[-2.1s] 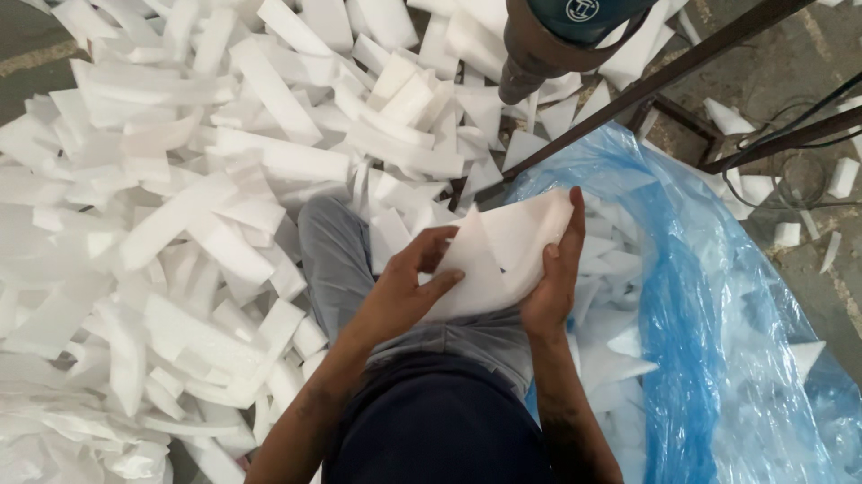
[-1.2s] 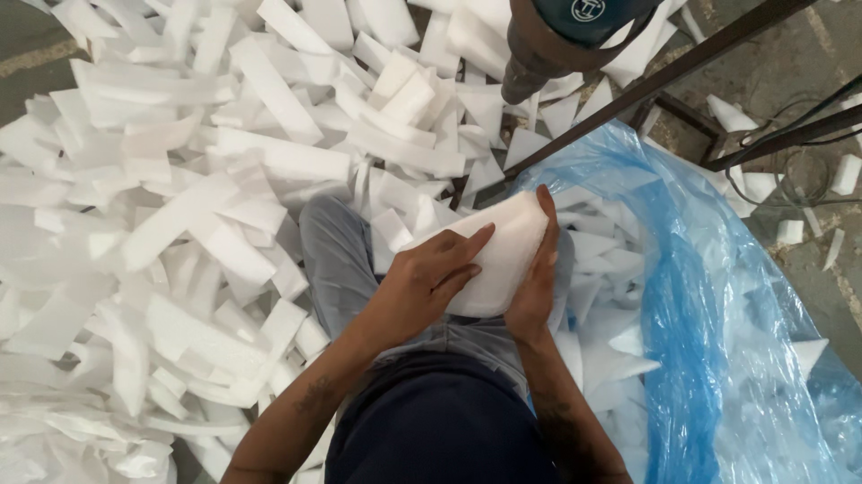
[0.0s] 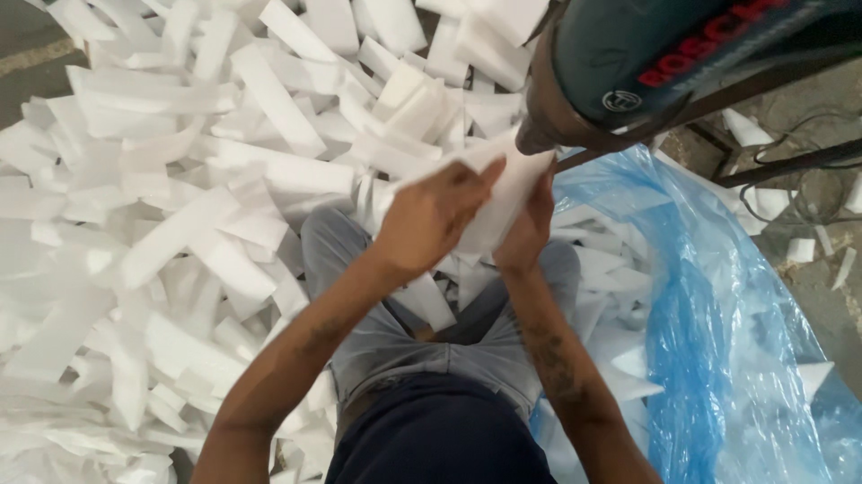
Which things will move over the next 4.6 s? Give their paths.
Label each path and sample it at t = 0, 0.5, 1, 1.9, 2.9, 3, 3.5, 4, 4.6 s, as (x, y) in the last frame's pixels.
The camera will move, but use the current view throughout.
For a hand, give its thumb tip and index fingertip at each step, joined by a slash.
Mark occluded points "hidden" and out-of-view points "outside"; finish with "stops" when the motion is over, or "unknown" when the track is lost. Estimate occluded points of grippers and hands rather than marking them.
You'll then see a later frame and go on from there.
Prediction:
white foam corner assembly: (501, 195) (493, 272) (482, 295) (505, 296) (485, 179) (497, 197) (467, 258) hidden hidden
long white foam strip: (236, 266) (236, 266) (236, 266) (236, 266) (236, 266) (236, 266) (236, 266) (236, 266) (236, 232)
left hand: (481, 201)/(505, 159) (474, 275)/(493, 241) (425, 304)/(463, 283) (482, 312)/(500, 274) (471, 166)/(483, 132) (477, 202)/(496, 165) (458, 245)/(454, 216) (289, 209)/(212, 199) (259, 254)/(215, 242)
right hand: (531, 185)/(536, 145) (536, 263)/(541, 216) (535, 258)/(507, 238) (553, 282)/(545, 234) (543, 151)/(534, 109) (547, 181)/(540, 137) (525, 233)/(517, 213) (837, 387)/(836, 368) (544, 233)/(552, 208)

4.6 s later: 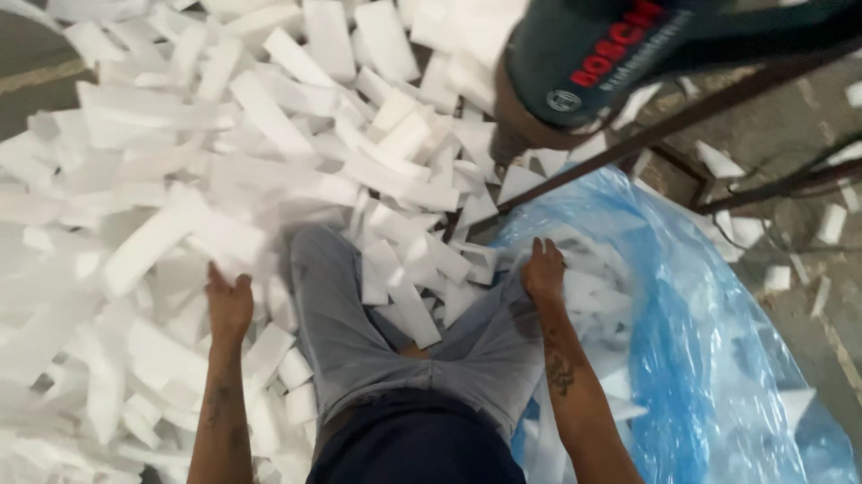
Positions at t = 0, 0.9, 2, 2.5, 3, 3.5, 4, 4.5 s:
long white foam strip: (226, 242) (442, 278) (420, 355) (428, 341) (450, 242) (424, 301) (436, 260) (382, 292)
white foam triangle: hidden hidden (472, 306) (470, 296) (490, 206) (475, 268) (457, 275) (408, 323)
left hand: (248, 267)/(205, 254) (431, 274)/(462, 279) (442, 283)/(459, 250) (425, 255)/(465, 237) (409, 152)/(483, 140) (444, 289)/(464, 207) (385, 223)/(400, 226) (379, 247)/(401, 257)
right hand: (530, 254)/(537, 230) (443, 321)/(460, 305) (486, 305)/(498, 266) (476, 293)/(493, 252) (502, 197)/(516, 162) (473, 285)/(503, 239) (446, 301)/(442, 277) (540, 223)/(582, 238)

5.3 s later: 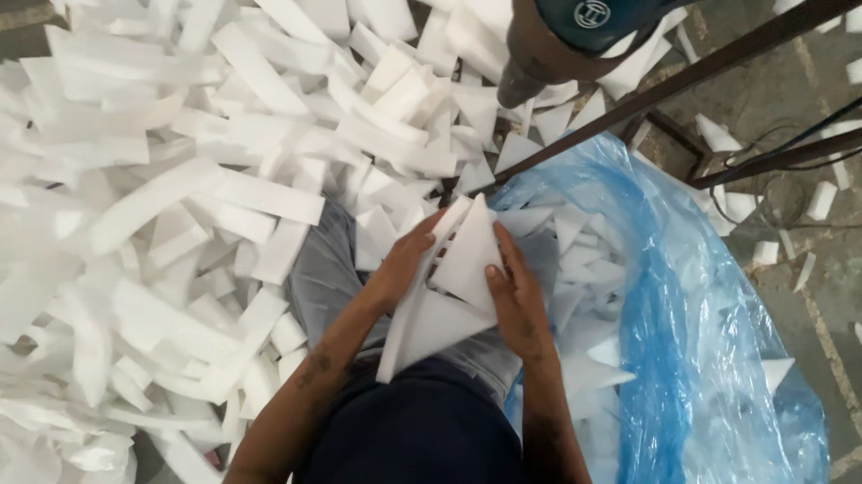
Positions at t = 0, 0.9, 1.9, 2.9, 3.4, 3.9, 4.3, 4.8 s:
long white foam strip: (415, 289) (422, 287) (427, 247) (480, 237) (506, 277) (486, 271) (481, 270) (481, 252)
white foam triangle: (438, 327) (448, 327) (441, 280) (442, 208) (454, 269) hidden hidden hidden
white foam triangle: (470, 259) (467, 253) (470, 219) (508, 198) (511, 231) hidden hidden hidden
left hand: (427, 237)/(446, 211) (424, 215)/(453, 198) (436, 204)/(461, 144) (431, 237)/(415, 222) (436, 256)/(436, 226) (459, 278)/(471, 237) (459, 278)/(472, 236) (457, 252)/(467, 215)
right hand: (491, 268)/(499, 229) (475, 268)/(489, 218) (467, 240)/(494, 181) (540, 244)/(559, 227) (555, 245)/(577, 207) (529, 244)/(516, 199) (522, 239)/(514, 195) (530, 213)/(498, 180)

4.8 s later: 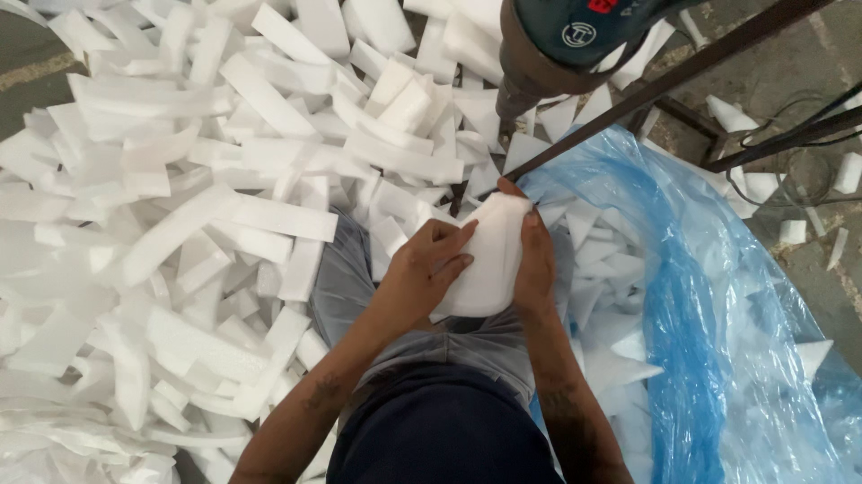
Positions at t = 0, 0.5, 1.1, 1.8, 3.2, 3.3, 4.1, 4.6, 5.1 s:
long white foam strip: (493, 258) (485, 175) (502, 249) (493, 294) (487, 259) (486, 228) (480, 222) (444, 253) hidden
left hand: (470, 260)/(477, 223) (460, 166)/(464, 126) (486, 264)/(498, 228) (438, 291)/(467, 275) (474, 244)/(483, 215) (468, 214)/(478, 184) (467, 224)/(480, 186) (435, 236)/(428, 216) (326, 235)/(306, 195)
right hand: (539, 217)/(505, 186) (544, 123)/(507, 92) (539, 230)/(522, 188) (528, 246)/(487, 236) (529, 221)/(507, 190) (530, 187)/(506, 157) (514, 203)/(514, 162) (474, 258)/(474, 233) (793, 363)/(789, 342)

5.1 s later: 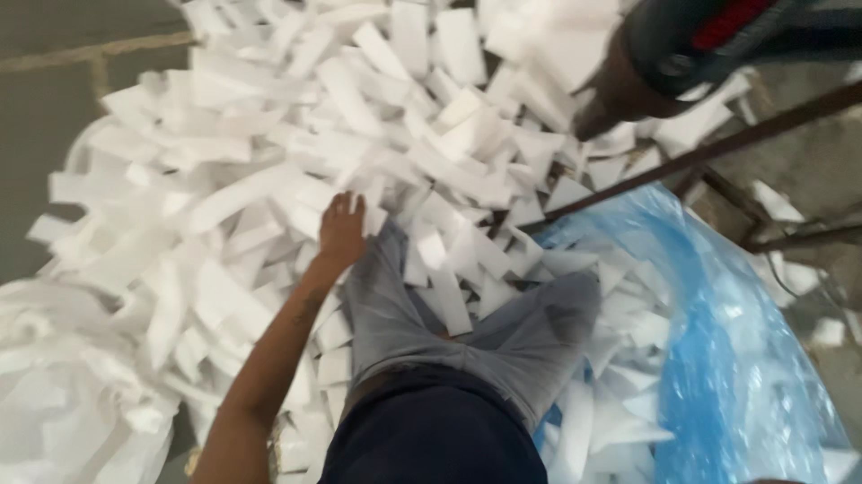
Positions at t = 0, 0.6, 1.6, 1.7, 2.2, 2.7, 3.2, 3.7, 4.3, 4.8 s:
thin white foam strip: (365, 236) (380, 233) (453, 308) (454, 311) (461, 318) (465, 319) (495, 280) (535, 206) (479, 301) (440, 274)
white foam triangle: hidden hidden (497, 283) (499, 282) (501, 288) (503, 287) (526, 255) (560, 193) (501, 280) (455, 306)
left hand: (369, 231)/(361, 191) (396, 238)/(383, 207) (476, 251)/(488, 226) (478, 252)/(491, 226) (488, 251)/(501, 220) (486, 239)/(500, 221) (480, 190)/(534, 203) (503, 109)/(580, 124) (479, 255)/(495, 220) (445, 233)/(454, 245)
right hand: (817, 444)/(817, 419) (615, 309)/(624, 305) (519, 303)/(526, 260) (510, 295)/(527, 255) (487, 320)/(527, 261) (488, 323)/(527, 259) (514, 275)/(549, 224) (549, 206)/(584, 157) (488, 296)/(522, 247) (479, 317)/(475, 300)

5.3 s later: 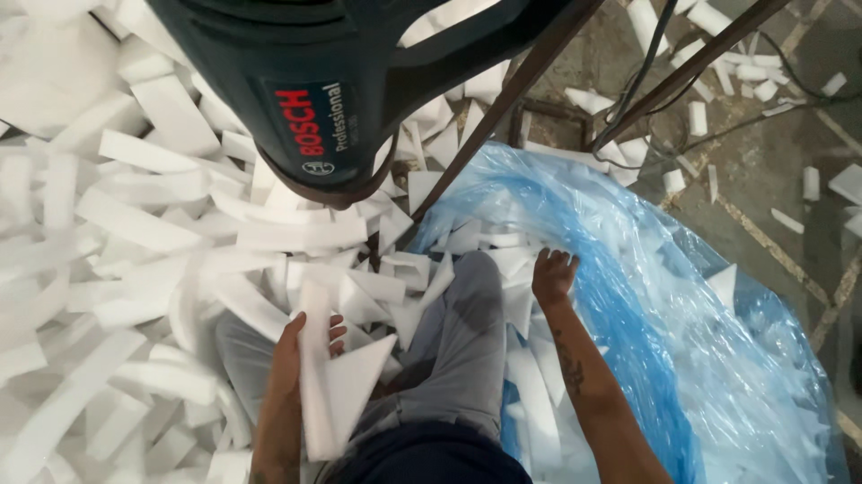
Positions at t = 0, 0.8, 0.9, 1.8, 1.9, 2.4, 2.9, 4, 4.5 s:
thin white foam strip: (317, 366) (371, 369) (368, 375) (367, 346) (362, 320) (344, 320) (366, 369) (377, 323) (380, 339)
white foam triangle: (357, 380) (408, 392) (405, 398) (405, 367) (399, 345) (379, 328) (398, 383) (332, 353) hidden
white foam triangle: hidden (400, 325) (399, 326) (398, 295) (392, 272) (375, 256) (387, 316) (352, 290) hidden
left hand: (301, 315)/(332, 309) (366, 307)/(366, 271) (363, 312)/(362, 271) (319, 278)/(366, 237) (300, 255)/(361, 213) (307, 266)/(335, 198) (364, 322)/(350, 284) (317, 345)/(313, 326) (349, 345)/(349, 309)
right hand: (540, 264)/(547, 243) (412, 327)/(413, 281) (413, 327)/(415, 279) (405, 297)/(405, 244) (405, 274)/(405, 223) (397, 274)/(397, 208) (380, 335)/(374, 275) (359, 346)/(399, 272) (412, 305)/(427, 244)

